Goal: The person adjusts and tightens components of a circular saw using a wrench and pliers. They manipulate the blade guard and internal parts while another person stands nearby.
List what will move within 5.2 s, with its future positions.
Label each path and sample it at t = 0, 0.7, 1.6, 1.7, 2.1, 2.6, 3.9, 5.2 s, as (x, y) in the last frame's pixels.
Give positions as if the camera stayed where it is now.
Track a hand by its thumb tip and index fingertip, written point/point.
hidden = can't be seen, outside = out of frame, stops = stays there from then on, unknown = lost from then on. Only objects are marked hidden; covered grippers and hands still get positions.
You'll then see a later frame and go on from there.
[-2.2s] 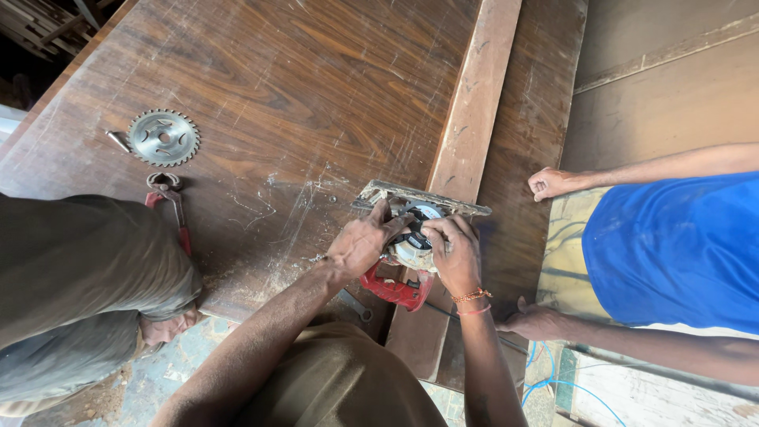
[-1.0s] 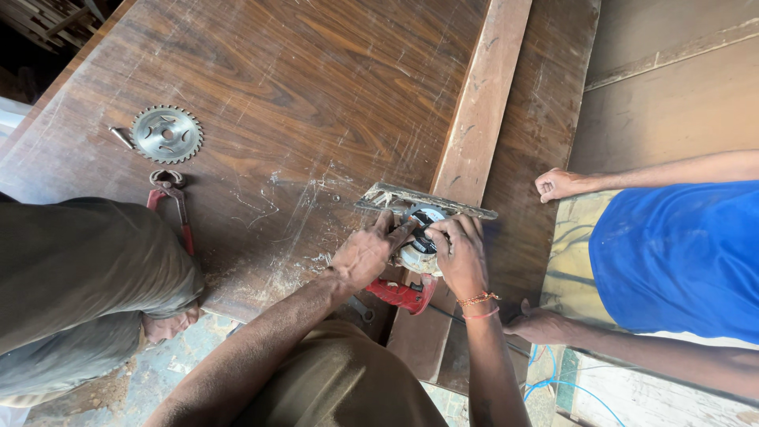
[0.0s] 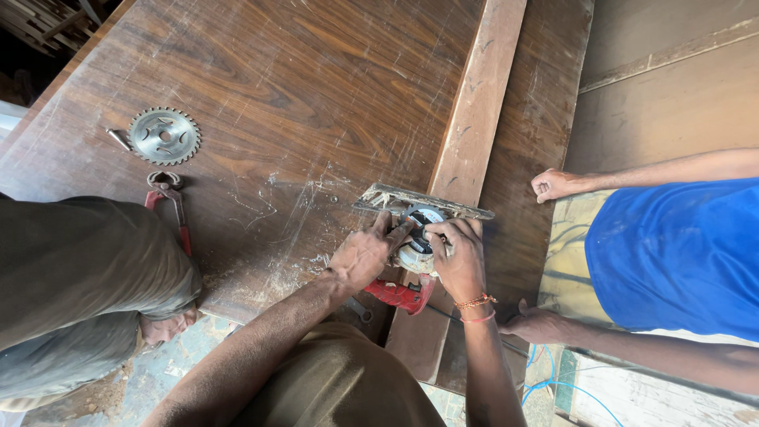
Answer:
left hand: (386, 258)/(411, 220) (381, 252)/(410, 219) (403, 241)/(406, 225) (402, 242)/(407, 224) (402, 240)/(406, 221) (403, 242)/(405, 221) (400, 254)/(390, 238) (404, 256)/(404, 222)

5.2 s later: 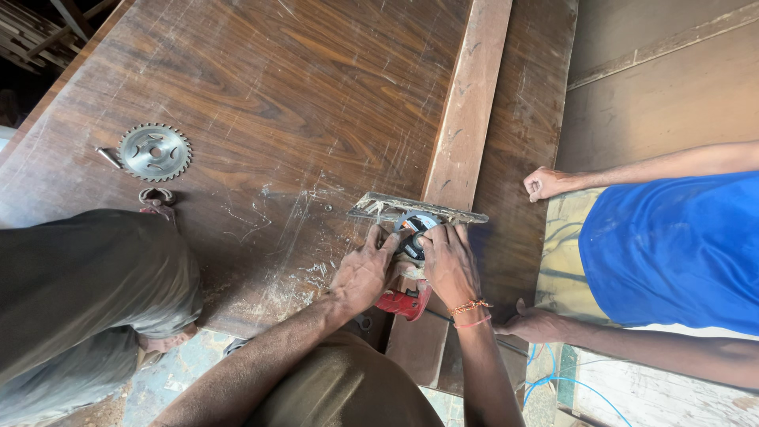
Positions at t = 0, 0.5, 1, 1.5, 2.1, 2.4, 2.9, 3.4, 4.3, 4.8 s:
left hand: (400, 264)/(399, 231) (400, 264)/(389, 225) (390, 261)/(384, 225) (391, 246)/(384, 222) (400, 261)/(386, 225) (407, 263)/(386, 218) (408, 263)/(386, 217) (402, 259)/(387, 211) stops
right hand: (421, 240)/(428, 236) (418, 238)/(425, 232) (426, 239)/(431, 235) (423, 238)/(432, 231) (430, 236)/(426, 233) (428, 235)/(429, 233) (430, 240)/(422, 210) (418, 224)/(434, 223) (414, 227)/(423, 224) (419, 236)/(420, 228)

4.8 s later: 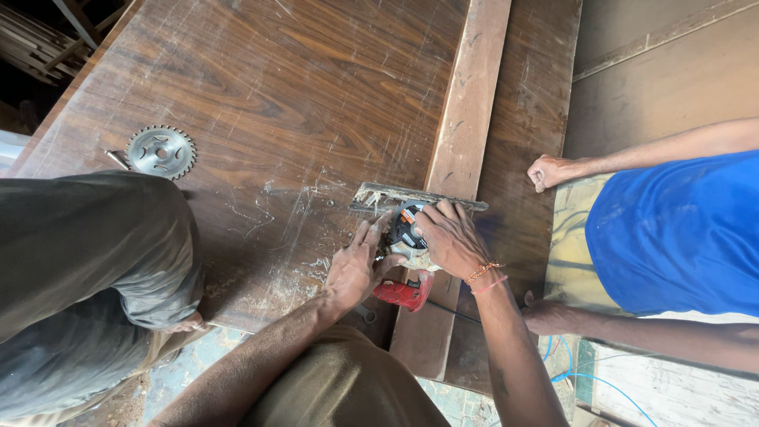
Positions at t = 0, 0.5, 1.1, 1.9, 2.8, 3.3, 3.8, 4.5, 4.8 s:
red-handled circular saw: (409, 238) (408, 240) (407, 242) (406, 247) (425, 246) (427, 248) (440, 248) (426, 245) (421, 244)
flat metal wrench: (364, 312) (364, 312) (364, 312) (364, 312) (314, 304) (411, 252) (461, 228) (419, 203) (410, 205)
left hand: (403, 260)/(385, 211) (401, 262)/(384, 211) (399, 263)/(381, 211) (389, 257)/(371, 226) (348, 313)/(353, 296) (382, 256)/(384, 247) (418, 225)/(421, 234) (400, 207)/(405, 211) (400, 213)/(399, 214)
right hand: (420, 234)/(421, 226) (417, 232)/(432, 227) (415, 230)/(424, 229) (416, 237)/(423, 215) (426, 275)/(434, 251) (426, 279)/(435, 254) (425, 284)/(444, 261) (428, 250)/(431, 241) (430, 247)/(441, 234)

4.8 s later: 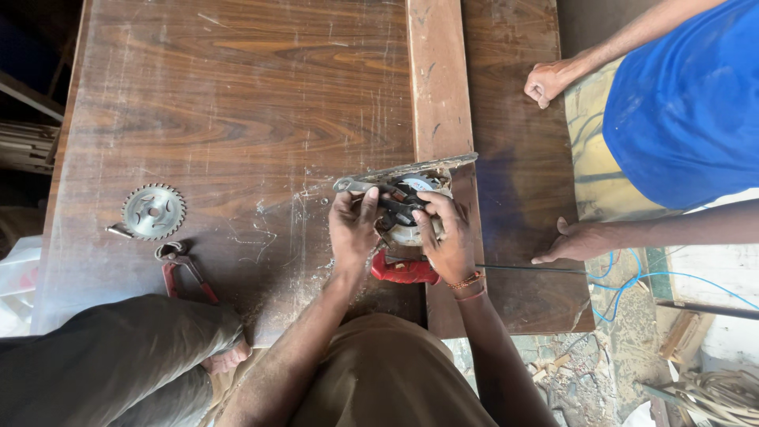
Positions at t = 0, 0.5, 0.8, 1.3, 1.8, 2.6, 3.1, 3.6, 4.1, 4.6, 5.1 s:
flat metal wrench: (365, 186) (374, 196) (368, 198) (380, 204) (441, 205) (440, 218) (489, 223) (472, 280) (454, 259) (457, 256) (454, 232)
left hand: (375, 190)/(376, 191) (384, 199)/(376, 195) (377, 208)/(376, 208) (386, 205)/(375, 212) (399, 222)/(402, 201) (393, 244)/(399, 203) (405, 237)/(407, 202) (396, 221)/(401, 200) (383, 241)/(394, 198) (352, 235)/(389, 203) (367, 219)/(395, 201)
right hand: (417, 213)/(423, 196) (404, 216)/(423, 193) (411, 212)/(412, 191) (413, 228)/(414, 184) (431, 200)/(440, 204) (440, 232)/(441, 206) (499, 232)/(514, 210) (474, 253)/(459, 243) (455, 242)/(443, 237) (457, 242)/(450, 233) (445, 238)/(449, 215)

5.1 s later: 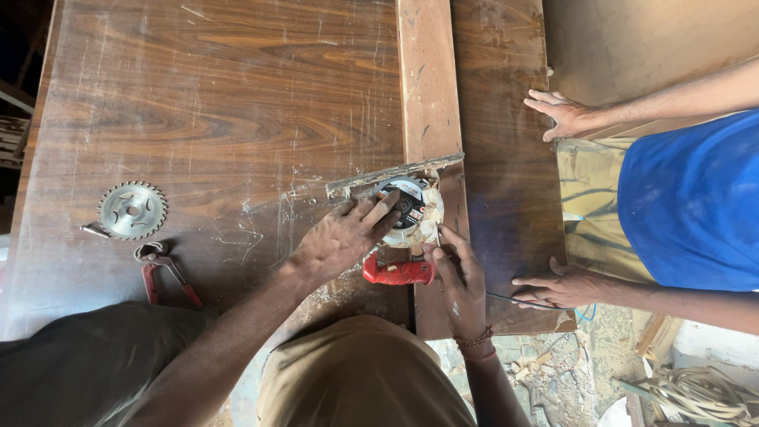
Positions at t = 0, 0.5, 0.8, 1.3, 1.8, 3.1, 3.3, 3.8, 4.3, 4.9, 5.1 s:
red-handled circular saw: (400, 215) (400, 216) (400, 215) (402, 215) (404, 216) (412, 222) (415, 218) (410, 219) (407, 223) (403, 221) (401, 220)
flat metal wrench: (446, 247) (440, 240) (434, 232) (426, 219) (423, 226) (431, 218) (431, 208) (429, 212) (419, 227) (414, 227) (411, 226)
left hand: (356, 230)/(386, 211) (376, 223)/(407, 201) (371, 226)/(412, 208) (372, 233)/(406, 213) (372, 231)/(402, 218) (407, 255)/(398, 210) (401, 253)/(397, 203) (407, 249)/(396, 202) (407, 256)/(393, 201) (402, 258)/(388, 216) (401, 262)/(391, 212)
right hand: (437, 253)/(441, 229) (431, 244)/(436, 221) (425, 239)/(431, 213) (417, 224)/(418, 203) (411, 228)/(418, 206) (434, 229)/(436, 189) (435, 194)/(434, 184) (430, 227)/(428, 202) (415, 234)/(416, 217) (412, 237)/(411, 216) (408, 238)/(411, 215)

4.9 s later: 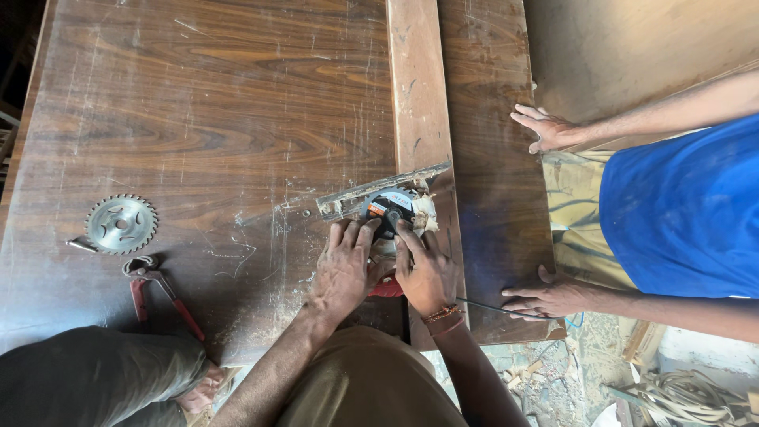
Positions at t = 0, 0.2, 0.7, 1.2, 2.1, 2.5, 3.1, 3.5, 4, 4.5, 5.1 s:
flat metal wrench: (400, 232) (397, 232) (399, 231) (406, 221) (398, 229) (401, 231) (452, 271) (449, 253) stops
left hand: (388, 263)/(374, 221) (387, 267)/(378, 217) (385, 267)/(379, 218) (382, 268)/(384, 224) (366, 230)/(360, 223) (368, 238)/(366, 237) (405, 304)/(412, 277) (341, 290)/(345, 284) (332, 253)/(287, 214) (373, 258)/(385, 229) (334, 224)/(316, 197)
right hand: (398, 242)/(398, 222) (394, 243)/(397, 220) (379, 265)/(406, 196) (407, 243)/(411, 208) (395, 242)/(411, 214) (400, 243)/(406, 220) (447, 278)/(429, 277) (447, 258)/(455, 250) (433, 286)/(435, 275) (426, 294)/(428, 282) (386, 300)/(378, 293)

